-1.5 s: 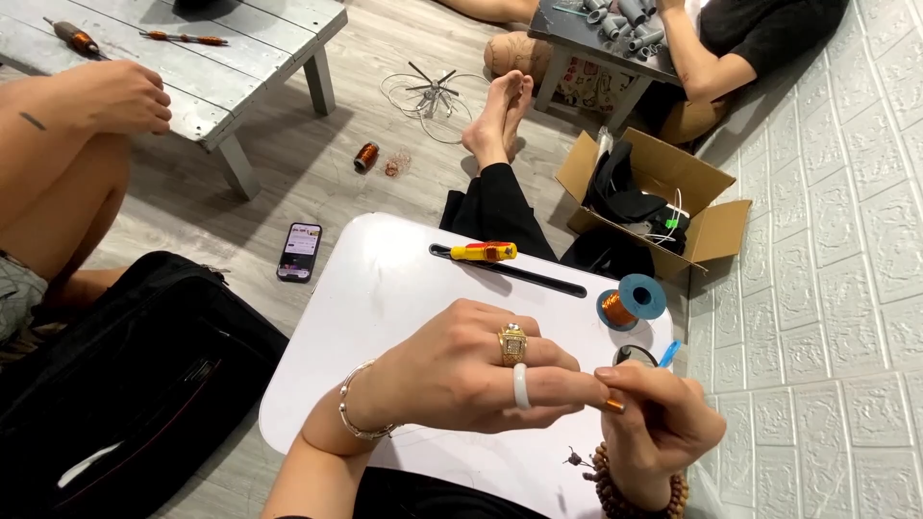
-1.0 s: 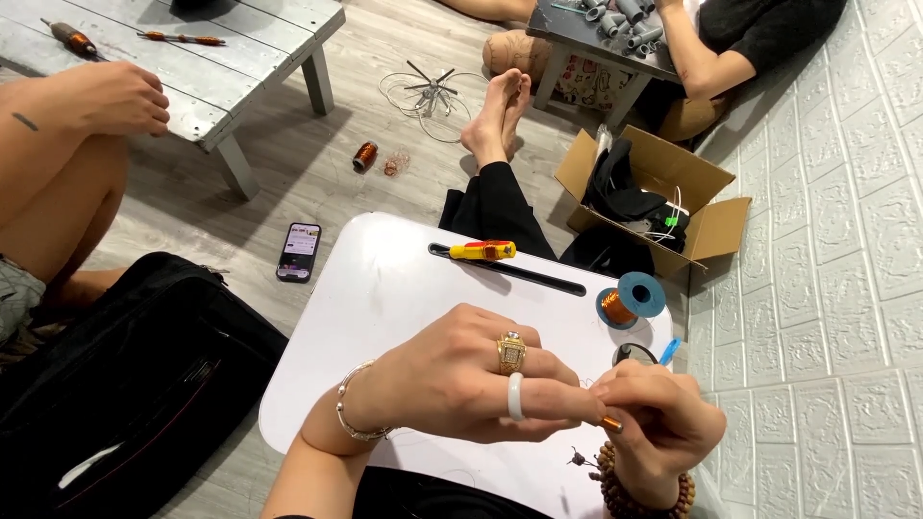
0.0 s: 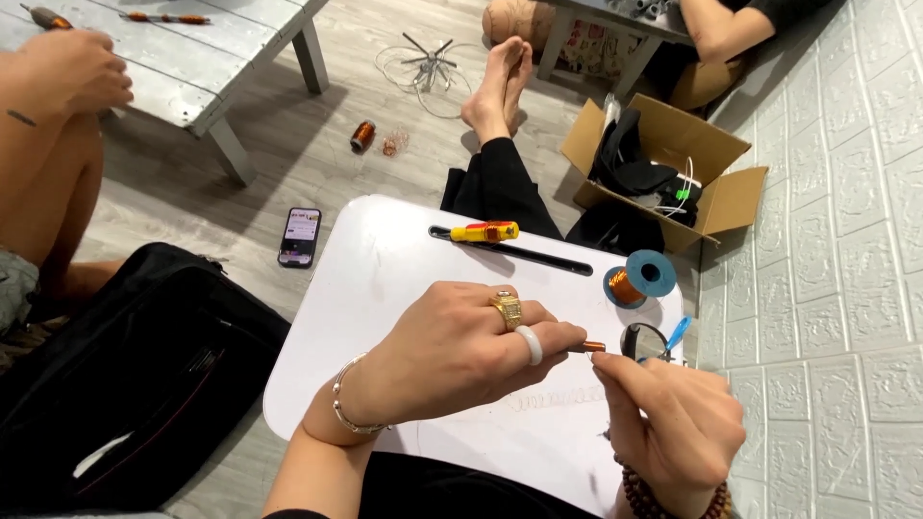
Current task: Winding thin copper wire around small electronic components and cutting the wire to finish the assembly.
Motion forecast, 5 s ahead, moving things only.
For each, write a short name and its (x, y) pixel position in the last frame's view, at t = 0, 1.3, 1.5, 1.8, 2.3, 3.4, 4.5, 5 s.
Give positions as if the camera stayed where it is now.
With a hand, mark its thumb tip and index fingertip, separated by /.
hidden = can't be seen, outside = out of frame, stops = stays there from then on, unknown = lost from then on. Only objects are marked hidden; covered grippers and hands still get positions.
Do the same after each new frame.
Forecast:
small copper-wound cylindrical component: (591, 347) (585, 365) (586, 368) (587, 367) (588, 357) (594, 349) (585, 386) (595, 368)
thin curly copper wire strand: (555, 398) hidden hidden (580, 378) (567, 383) (569, 377) hidden hidden
left hand: (563, 354)/(573, 343) (550, 370)/(575, 355) (549, 370)/(573, 357) (552, 368)/(571, 361) (549, 361)/(575, 345) (555, 353)/(583, 339) (542, 395)/(565, 377) (557, 372)/(590, 352)
right hand: (600, 353)/(603, 363) (593, 361)/(602, 365) (593, 366)/(604, 367) (595, 373)/(602, 376) (586, 385)/(596, 388) (585, 381)/(599, 382) (586, 376)/(593, 365) (584, 366)/(589, 352)

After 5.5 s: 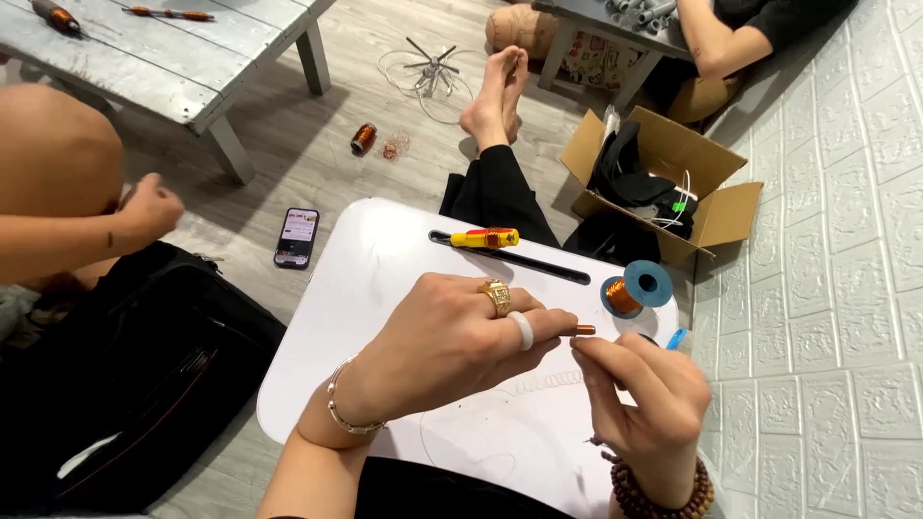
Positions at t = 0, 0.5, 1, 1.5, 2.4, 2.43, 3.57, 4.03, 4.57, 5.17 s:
small copper-wound cylindrical component: (581, 330) (576, 342) (587, 376) (594, 376) (567, 337) (567, 338) (579, 365) hidden hidden (614, 332)
thin curly copper wire strand: (551, 381) (567, 367) (580, 388) (561, 401) (551, 405) (550, 407) (558, 401) hidden hidden hidden
left hand: (549, 340)/(568, 326) (546, 342)/(558, 334) (545, 372)/(559, 363) (554, 377)/(587, 367) (539, 334)/(558, 325) (540, 336)/(559, 327) (547, 364)/(539, 359) (552, 381)/(563, 380) (554, 361)/(561, 360) (568, 335)/(578, 318)
right hand: (574, 349)/(580, 345) (580, 343)/(586, 343) (587, 367)/(590, 358) (589, 368)/(583, 362) (574, 346)/(575, 344) (574, 345)/(576, 345) (578, 350)/(582, 347) (619, 362)/(618, 347) (614, 338)/(617, 310) (614, 340)/(644, 322)

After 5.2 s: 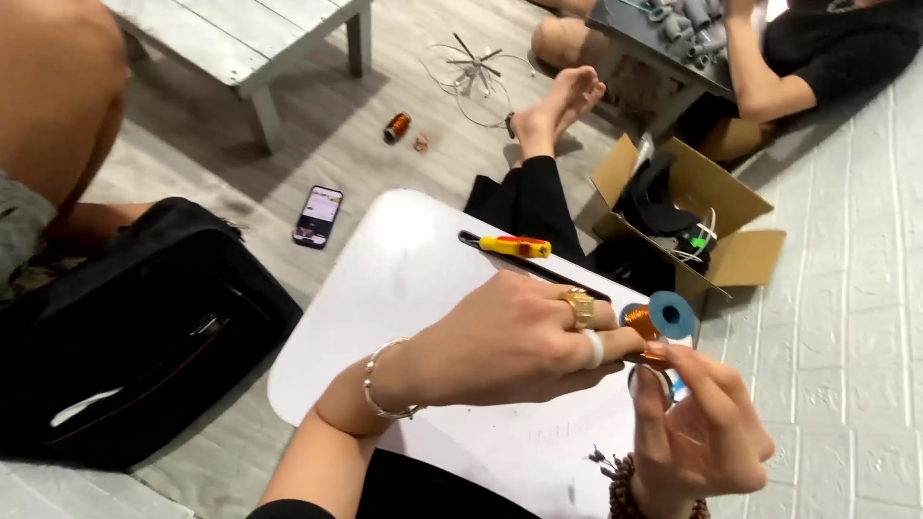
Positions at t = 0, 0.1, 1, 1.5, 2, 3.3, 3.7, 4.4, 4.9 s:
small copper-wound cylindrical component: (648, 358) (643, 352) (632, 354) (626, 350) (636, 339) (636, 346) (639, 359) (634, 336) (613, 344)
thin curly copper wire strand: hidden hidden (571, 407) (572, 401) (571, 400) (579, 390) (578, 428) (586, 459) (592, 428)
left hand: (609, 356)/(621, 340) (604, 352)/(624, 336) (603, 349)/(619, 335) (601, 347)/(618, 334) (610, 353)/(631, 328) (612, 355)/(645, 329) (609, 374)/(650, 354) (603, 348)/(630, 328) (591, 348)/(601, 334)
right hand: (640, 364)/(674, 351) (631, 361)/(664, 347) (629, 359)/(654, 341) (620, 358)/(647, 337) (626, 351)/(660, 332) (619, 357)/(663, 327) (615, 362)/(662, 330) (613, 360)/(607, 352) (614, 350)/(620, 352)

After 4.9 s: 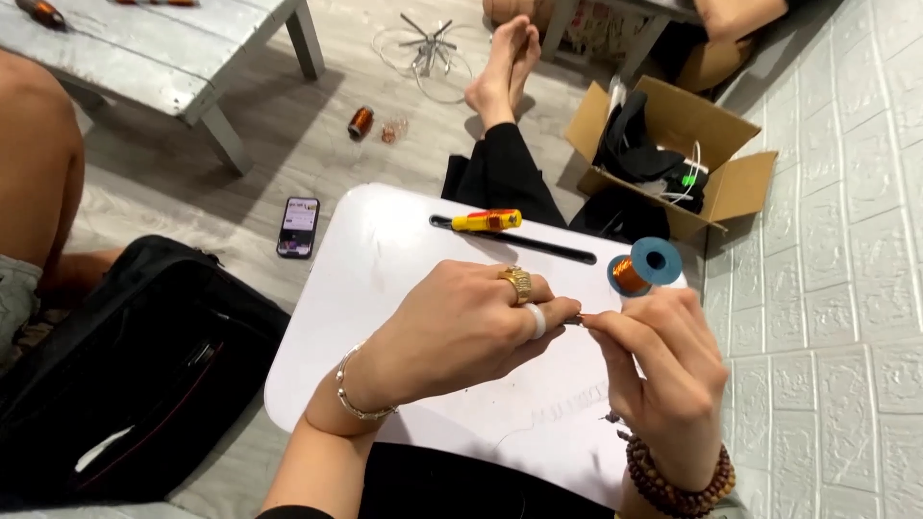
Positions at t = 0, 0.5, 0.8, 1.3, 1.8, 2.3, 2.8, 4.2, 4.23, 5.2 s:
small copper-wound cylindrical component: (577, 319) (589, 356) (594, 358) (594, 349) (593, 349) (597, 352) (600, 355) (604, 364) (604, 364) (599, 379)
thin curly copper wire strand: (570, 405) (574, 419) (573, 417) (573, 423) (565, 419) (567, 433) (568, 425) (569, 431) (568, 434) (566, 440)
left hand: (556, 326)/(564, 310) (557, 353)/(556, 344) (555, 355)/(572, 342) (558, 348)/(581, 334) (557, 348)/(570, 344) (558, 355)/(592, 340) (557, 361)/(593, 350) (558, 376)/(596, 362) (558, 377)/(596, 363) (574, 384)/(571, 370)
right hand: (583, 323)/(589, 324) (583, 336)/(590, 331) (583, 343)/(583, 339) (576, 363)/(569, 347) (575, 363)/(569, 347) (575, 366)/(567, 351) (570, 370)/(566, 353) (573, 377)/(569, 362) (572, 376)/(568, 362) (573, 385)/(571, 376)

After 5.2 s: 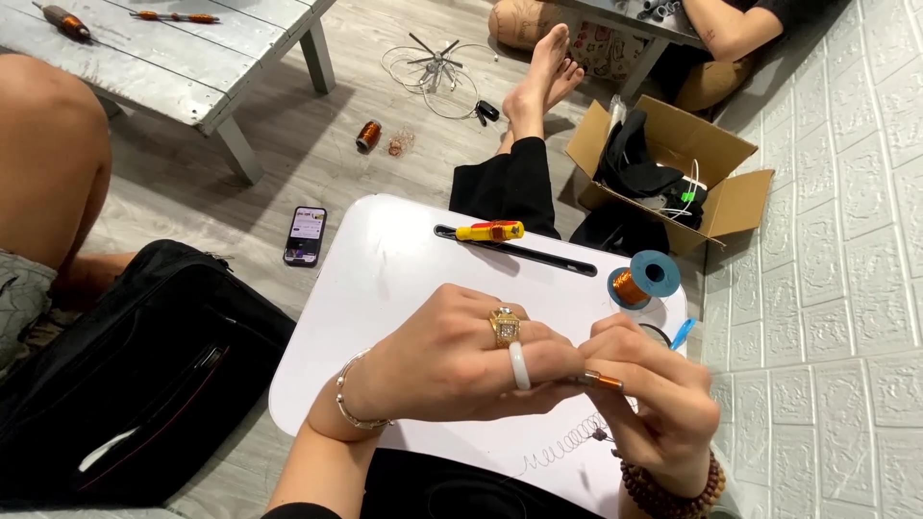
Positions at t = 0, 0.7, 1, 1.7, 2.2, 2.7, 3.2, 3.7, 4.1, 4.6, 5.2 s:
small copper-wound cylindrical component: (601, 381) (611, 390) (612, 386) (589, 391) (590, 379) (591, 370) (591, 385) (591, 394) (592, 398) (588, 345) (579, 324)
thin curly copper wire strand: (568, 441) (569, 446) (568, 446) (566, 452) (568, 445) (573, 440) (586, 425) (585, 433) (586, 438) (588, 466) (601, 339)
left hand: (577, 385)/(574, 370) (579, 384)/(597, 378) (584, 385)/(598, 375) (559, 398)/(553, 380) (561, 384)/(553, 364) (568, 376)/(566, 360) (567, 378)/(562, 369) (568, 388)/(558, 375) (582, 402)/(556, 380) (579, 359)/(562, 343) (570, 339)/(550, 331)
right hand: (576, 387)/(574, 379) (580, 386)/(576, 381) (584, 392)/(578, 384) (578, 387)/(570, 377) (575, 386)/(572, 368) (592, 370)/(588, 360) (601, 359)/(600, 355) (592, 360)/(589, 354) (585, 355)/(583, 350) (614, 386)/(612, 377) (638, 359)/(632, 354)

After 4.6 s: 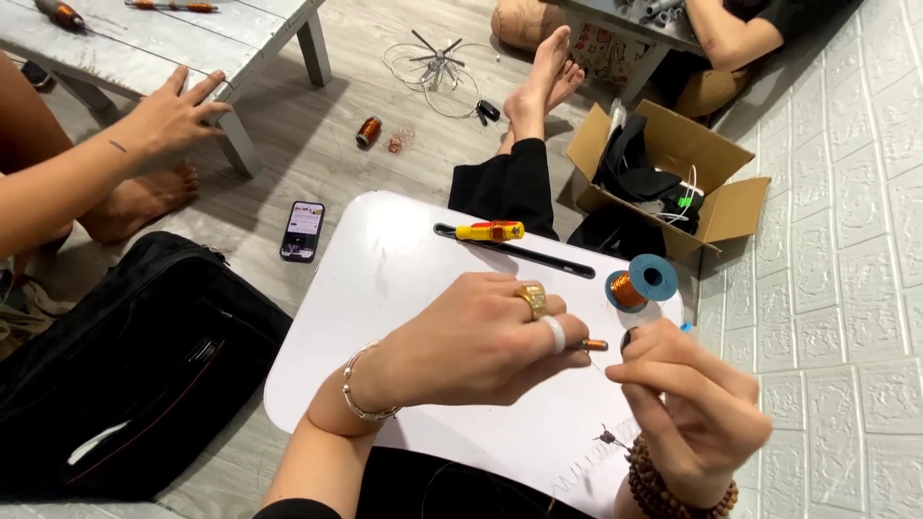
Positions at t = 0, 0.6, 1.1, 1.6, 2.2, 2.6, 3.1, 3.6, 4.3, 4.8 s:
small copper-wound cylindrical component: (593, 345) (584, 323) (581, 335) (590, 362) (580, 346) (584, 350) (574, 349) (578, 364) (578, 365) (575, 357)
thin curly copper wire strand: (588, 464) (604, 339) hidden hidden (621, 382) (606, 312) hidden hidden hidden (584, 305)
left hand: (583, 358)/(566, 342) (574, 338)/(554, 330) (568, 351)/(556, 333) (582, 381)/(556, 360) (568, 367)/(554, 347) (574, 369)/(545, 349) (560, 372)/(555, 346) (567, 382)/(557, 360) (565, 390)/(547, 370) (564, 380)/(541, 360)
right hand: (616, 386)/(613, 377) (640, 360)/(635, 354) (599, 327)/(589, 297) (584, 347)/(582, 336) (576, 378)/(574, 368) (608, 340)/(616, 327) (581, 396)/(571, 392) (596, 398)/(579, 333) (575, 390)/(561, 333) (594, 382)/(601, 361)

